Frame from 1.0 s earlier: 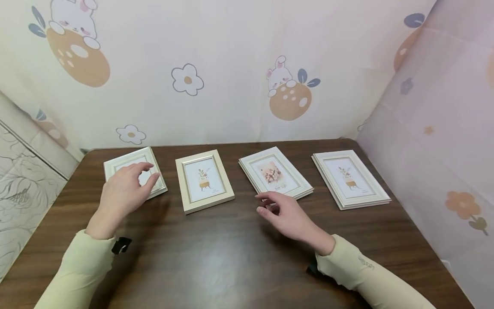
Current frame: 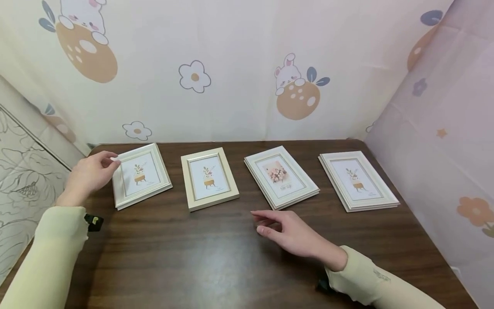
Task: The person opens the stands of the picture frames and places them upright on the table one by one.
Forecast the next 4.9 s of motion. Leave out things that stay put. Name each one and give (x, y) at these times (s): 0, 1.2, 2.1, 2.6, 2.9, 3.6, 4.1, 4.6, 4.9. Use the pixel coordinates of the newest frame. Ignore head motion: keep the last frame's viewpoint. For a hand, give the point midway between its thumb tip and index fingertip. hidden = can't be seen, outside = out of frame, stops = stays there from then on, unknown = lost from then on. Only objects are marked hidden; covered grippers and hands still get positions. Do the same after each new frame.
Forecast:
white picture frame with potted plant print: (140, 176) (140, 176) (139, 175) (138, 176) (137, 176) (134, 176) (132, 173) (131, 171) (129, 170)
left hand: (123, 158) (115, 161) (114, 164) (114, 166) (111, 162) (111, 159) (111, 152) (107, 145) (102, 143)
right hand: (262, 221) (260, 235) (265, 226) (270, 217) (272, 214) (288, 195) (301, 183) (308, 180) (303, 187)

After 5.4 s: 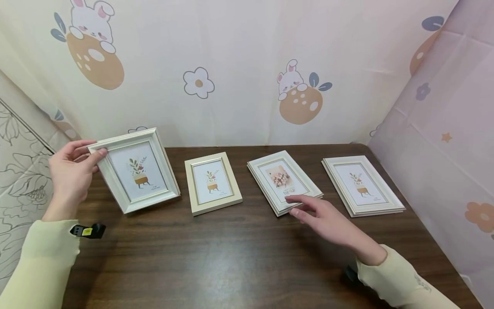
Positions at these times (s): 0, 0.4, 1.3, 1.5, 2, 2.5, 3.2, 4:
white picture frame with potted plant print: (137, 172) (142, 171) (171, 176) (178, 176) (196, 183) (206, 192) (211, 201) (211, 207)
left hand: (106, 146) (106, 142) (138, 143) (145, 144) (165, 148) (182, 149) (191, 153) (195, 155)
right hand: (296, 206) (286, 222) (285, 222) (289, 212) (294, 185) (281, 190) (262, 206) (238, 207)

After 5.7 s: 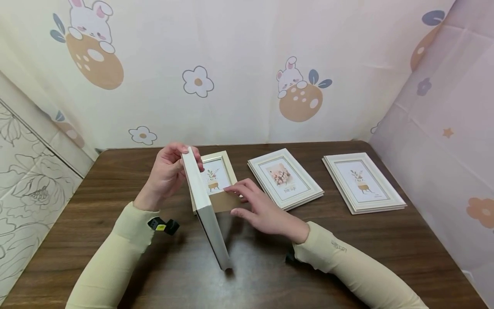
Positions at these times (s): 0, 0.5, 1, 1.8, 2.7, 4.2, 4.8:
white picture frame with potted plant print: (206, 207) (206, 208) (205, 209) (196, 205) (170, 189) (136, 162) (134, 162)
left hand: (193, 158) (193, 161) (192, 161) (178, 159) (142, 150) (102, 135) (101, 138)
right hand: (234, 203) (236, 203) (233, 204) (248, 197) (268, 205) (275, 234) (279, 222)

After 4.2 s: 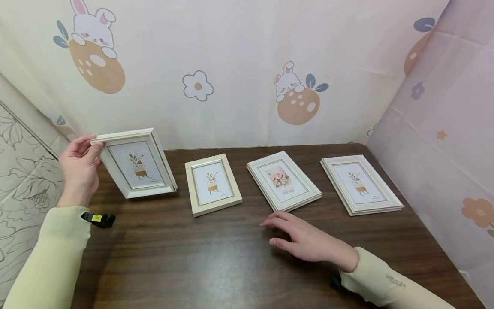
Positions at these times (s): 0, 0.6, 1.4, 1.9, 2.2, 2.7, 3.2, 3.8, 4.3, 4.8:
left hand: (103, 138) (102, 141) (90, 141) (102, 144) (126, 147) (176, 158) (200, 158) (205, 159) (206, 165) (205, 165)
right hand: (274, 235) (278, 224) (286, 206) (298, 194) (306, 185) (317, 178) (307, 189) (298, 199) stops

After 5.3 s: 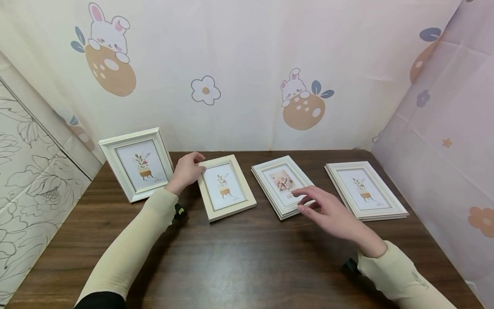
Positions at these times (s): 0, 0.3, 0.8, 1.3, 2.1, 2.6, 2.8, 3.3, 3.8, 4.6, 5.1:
cream picture frame with gold trim: (225, 187) (225, 185) (225, 184) (226, 183) (229, 185) (229, 183) (228, 183) (228, 187) (230, 195) (232, 205) (228, 211)
left hand: (211, 163) (210, 161) (208, 158) (212, 154) (217, 154) (215, 154) (212, 155) (209, 158) (210, 162) (209, 169) (204, 165)
right hand: (303, 202) (309, 198) (317, 189) (320, 188) (312, 198) (302, 209) (298, 214) (290, 225) (287, 223) (269, 210) (256, 209)

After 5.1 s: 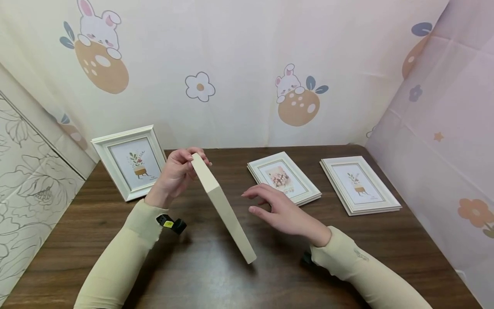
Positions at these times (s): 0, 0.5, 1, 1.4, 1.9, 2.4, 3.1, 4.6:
cream picture frame with gold trim: (224, 207) (223, 208) (222, 210) (220, 212) (219, 215) (216, 216) (213, 217) (216, 211)
right hand: (253, 205) (243, 204) (238, 210) (239, 211) (236, 215) (242, 214) (252, 208) (263, 209)

